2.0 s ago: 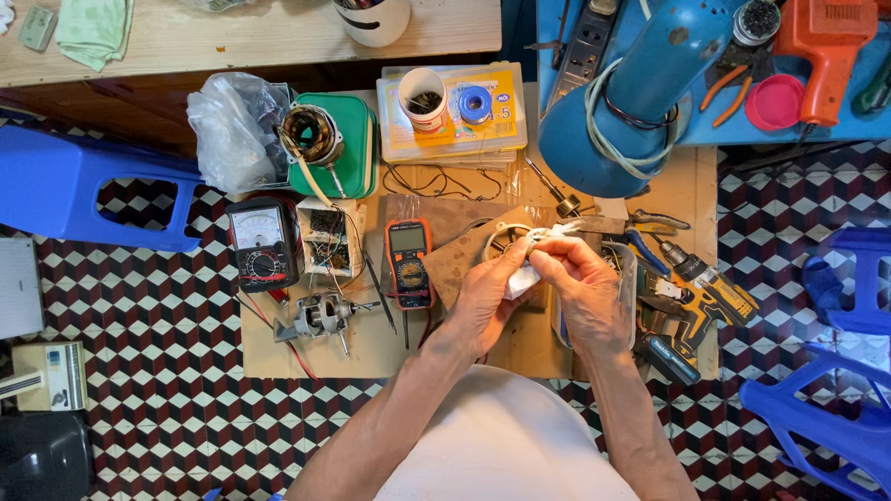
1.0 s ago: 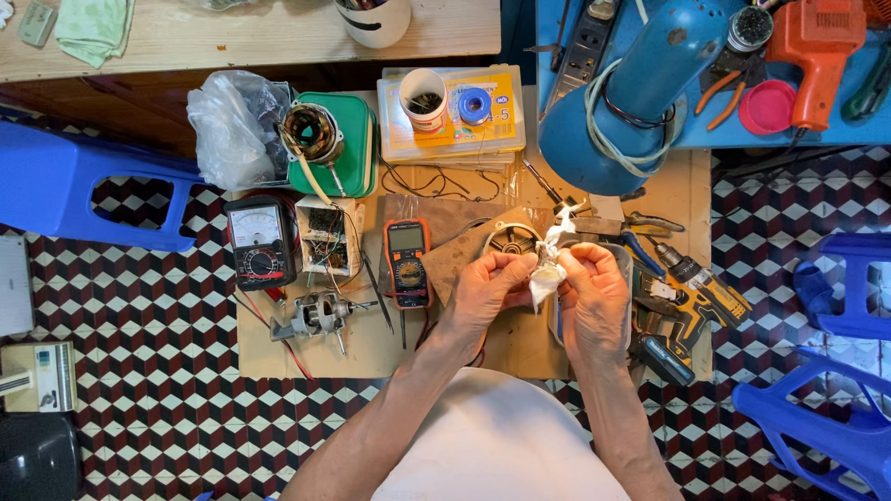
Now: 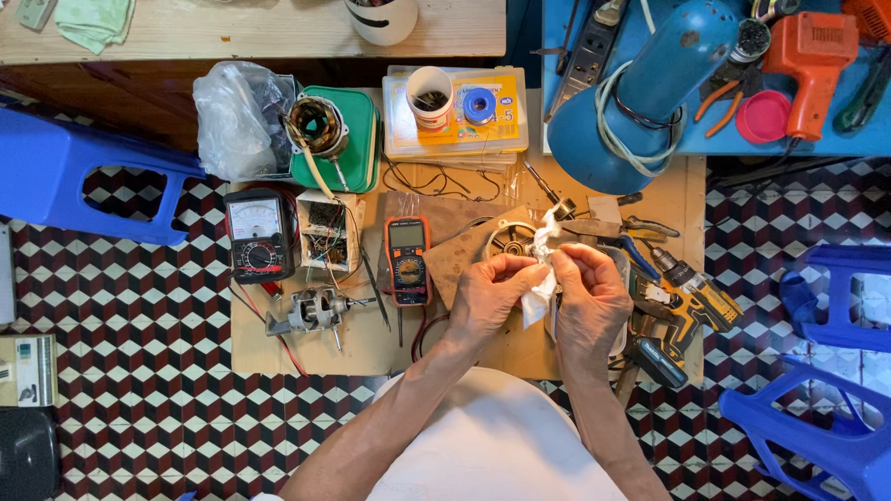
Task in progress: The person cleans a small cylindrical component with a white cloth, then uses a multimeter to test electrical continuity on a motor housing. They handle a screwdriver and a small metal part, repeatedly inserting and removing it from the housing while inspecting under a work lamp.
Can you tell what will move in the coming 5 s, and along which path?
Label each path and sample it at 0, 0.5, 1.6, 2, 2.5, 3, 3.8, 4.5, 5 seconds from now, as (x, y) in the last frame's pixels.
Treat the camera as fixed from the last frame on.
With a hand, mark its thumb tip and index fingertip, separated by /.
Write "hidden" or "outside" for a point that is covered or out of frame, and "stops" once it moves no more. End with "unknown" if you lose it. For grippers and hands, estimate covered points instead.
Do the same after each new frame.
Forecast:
white cloth: (540, 283) (532, 279) (510, 259) (500, 260) (463, 260) (531, 287) (586, 262) (603, 267) (557, 250)
small cylindrical metal bushing: hidden hidden (515, 232) hidden hidden hidden hidden (583, 239) hidden
left hand: (538, 269)/(540, 269) (529, 264)/(539, 268) (498, 250)/(509, 243) (488, 252)/(497, 243) (447, 251)/(456, 242) (507, 278)/(508, 270) (567, 254)/(571, 252) (540, 228)/(560, 224) (548, 214)/(559, 206)
right hand: (562, 258)/(567, 248) (560, 264)/(556, 248) (543, 244)/(534, 239) (576, 235)/(571, 232) (641, 230)/(637, 230) (747, 154)/(742, 155) (767, 151)/(731, 171) (628, 253)/(626, 239) (570, 214)/(568, 212)

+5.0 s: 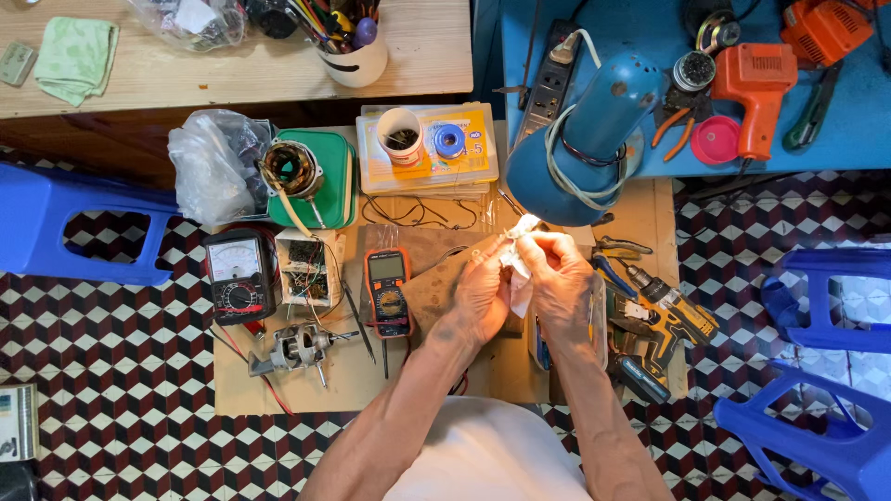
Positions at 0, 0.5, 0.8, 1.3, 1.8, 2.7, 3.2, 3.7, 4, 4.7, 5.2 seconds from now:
white cloth: (518, 276) (534, 255) (544, 255) (560, 246) (532, 234) (577, 273) (547, 256) (547, 248) stops
small cylindrical metal bushing: hidden hidden hidden (525, 227) (534, 237) (551, 256) (544, 253) (536, 250) (532, 249) (530, 239) (526, 238)
left hand: (509, 241)/(519, 232) (529, 230)/(534, 226) (535, 234)/(543, 233) (513, 215)/(542, 220) (515, 229)/(523, 230) (553, 275)/(556, 239) (543, 262)/(543, 243) (540, 255)/(527, 240) (535, 255)/(529, 236) (529, 252)/(528, 223) (527, 248)/(528, 222)
right hand: (525, 242)/(524, 240) (547, 231)/(543, 220) (558, 230)/(551, 224) (581, 231)/(575, 222) (535, 244)/(536, 222) (572, 267)/(558, 245) (551, 253)/(543, 250) (549, 246)/(544, 239) (565, 242)/(548, 236) (567, 242)/(553, 233) (561, 245)/(549, 239)

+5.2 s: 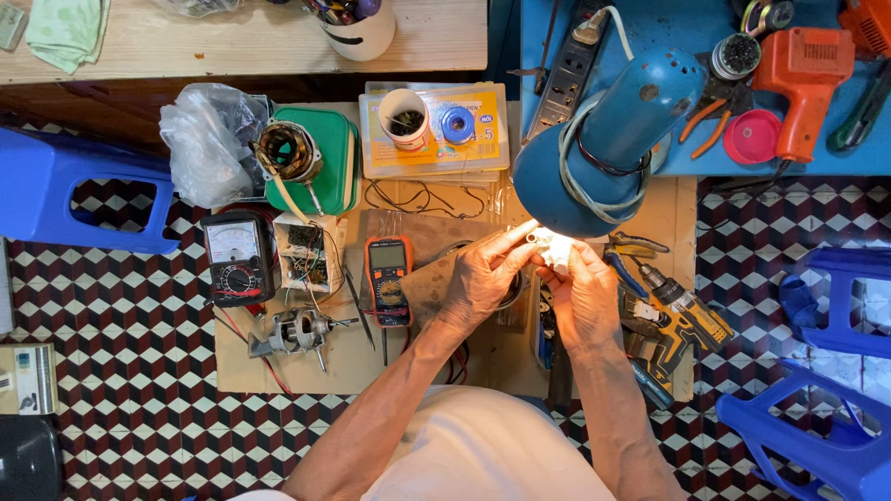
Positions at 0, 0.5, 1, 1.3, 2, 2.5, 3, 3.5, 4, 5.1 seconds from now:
white cloth: (555, 249) (558, 253) (613, 279) (599, 286) (579, 259) (609, 288) (599, 293) (613, 287) stops
small cylindrical metal bushing: (532, 238) (535, 244) (498, 227) (503, 227) hidden hidden hidden hidden hidden hidden
round metal motor housing: (503, 287) (503, 287) (503, 287) (503, 287) (503, 287) (503, 287) (503, 287) (503, 287) (503, 287) (541, 278)
flat wooden block: (433, 287) (433, 287) (433, 287) (433, 287) (433, 287) (433, 287) (433, 287) (433, 287) (433, 287) (459, 280)
left hand: (532, 249)/(534, 220) (506, 230)/(519, 213) (483, 224)/(502, 224) (485, 226)/(502, 229) (537, 278)/(540, 275) (443, 359)/(450, 348) (352, 359)/(351, 353) (356, 351)/(347, 346) (348, 347)/(341, 337) (427, 291)/(438, 278)
right hand: (570, 244)/(557, 238) (578, 248)/(565, 241) (618, 277)/(618, 271) (602, 283)/(606, 272) (551, 281)/(549, 275) (600, 311)/(606, 305) (553, 337)/(582, 314) (501, 385)/(527, 354) (506, 384)/(539, 353) (502, 301)/(575, 248)

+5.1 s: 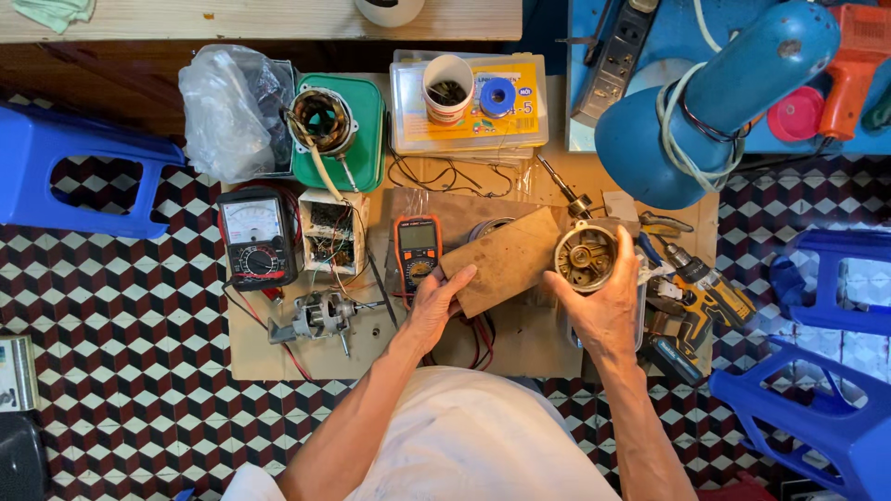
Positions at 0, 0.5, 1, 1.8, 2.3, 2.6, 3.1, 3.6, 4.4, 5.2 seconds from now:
orange digital multimeter with leads: (418, 253) (418, 253) (418, 253) (421, 256) (421, 255) (406, 278) (310, 397) (361, 403) (462, 344) (730, 363)
round metal motor housing: (586, 257) (533, 253) (518, 252) (526, 256) stops
left hand: (468, 271)/(472, 260) (462, 274)/(467, 259) (377, 229)/(368, 217) (420, 273)/(383, 244) (444, 284)/(383, 256) (422, 310)/(387, 275) (304, 452)/(327, 394) (360, 458)/(328, 365) (439, 428)/(407, 314) (699, 498)/(716, 373)
right hand: (549, 280)/(623, 228) (503, 282)/(559, 219) (489, 280)/(547, 216) (578, 286)/(617, 264) (554, 345)/(589, 313) (523, 374)/(544, 344) (416, 395)/(411, 375) (480, 448)/(490, 438) (510, 436)/(536, 434) (733, 381)/(681, 393)

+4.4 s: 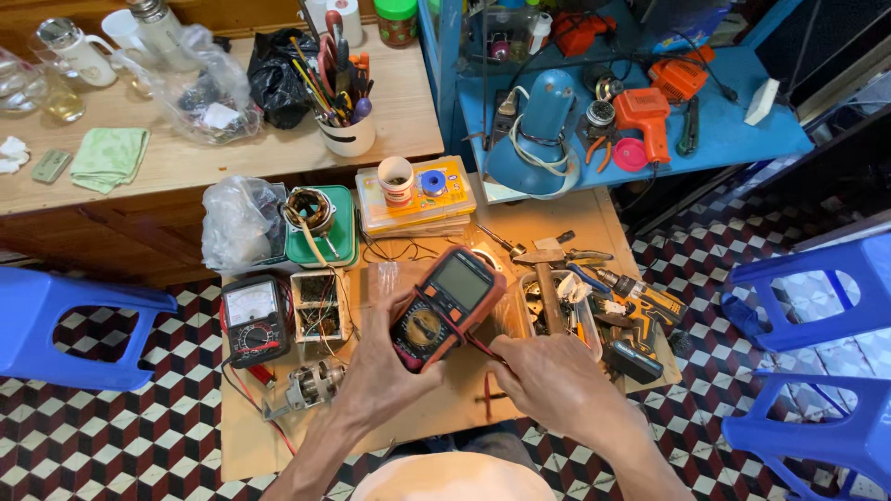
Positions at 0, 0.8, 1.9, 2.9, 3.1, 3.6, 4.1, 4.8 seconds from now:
orange digital multimeter with leads: (445, 309) (615, 283) (769, 184) hidden hidden hidden hidden (755, 121)
left hand: (440, 363)/(404, 285) (609, 335)/(592, 263) (805, 205)/(794, 154) (636, 381)/(623, 362) (568, 407)/(557, 394) (493, 438)/(479, 422) (432, 416)/(424, 398) (463, 318)/(462, 304)
right hand: (495, 368)/(515, 370) (649, 314)/(627, 343) (782, 196)/(760, 189) unknown

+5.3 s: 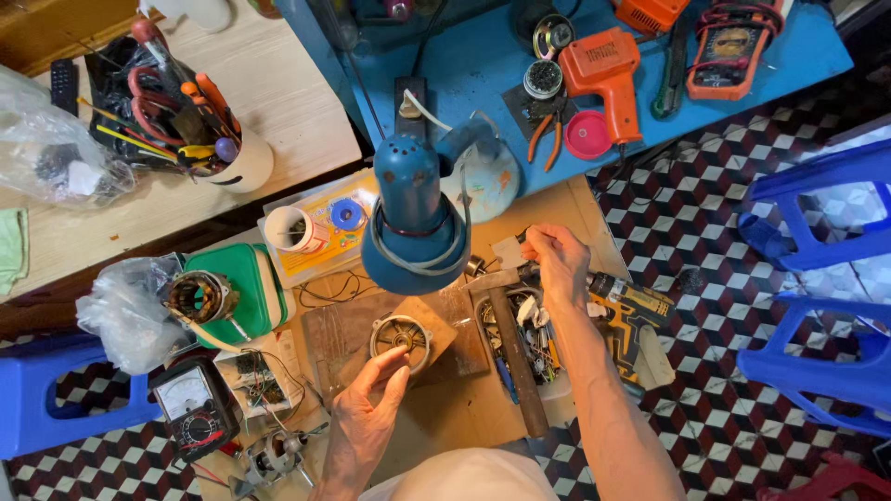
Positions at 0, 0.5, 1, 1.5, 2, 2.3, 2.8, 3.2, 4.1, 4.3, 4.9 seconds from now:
round metal motor housing: (400, 342) (400, 342) (400, 342) (393, 343) (411, 331) (469, 328) (503, 368) (449, 357) (381, 341) stops
flat wooden block: (420, 338) (420, 338) (420, 338) (372, 368) (380, 360) (382, 379) (429, 435) (394, 357) (374, 350) stops
left hand: (402, 380)/(399, 357) (451, 370)/(444, 346) (335, 408)/(327, 387) (366, 378)/(371, 365) (360, 381)/(373, 364) (357, 410)/(365, 385) (392, 449)/(402, 425) (357, 380)/(369, 360) (327, 458)/(327, 450) (282, 454)/(299, 451) (270, 436)/(305, 428)
right hand: (535, 233)/(535, 229) (605, 128)/(601, 128) (528, 261)/(528, 258) (386, 379)/(404, 297) (392, 367)/(425, 298) (447, 363)/(495, 296) (482, 392)/(527, 336) (425, 387)/(466, 321) (378, 376)/(389, 313) (390, 388)/(402, 341) (365, 462)/(381, 410)

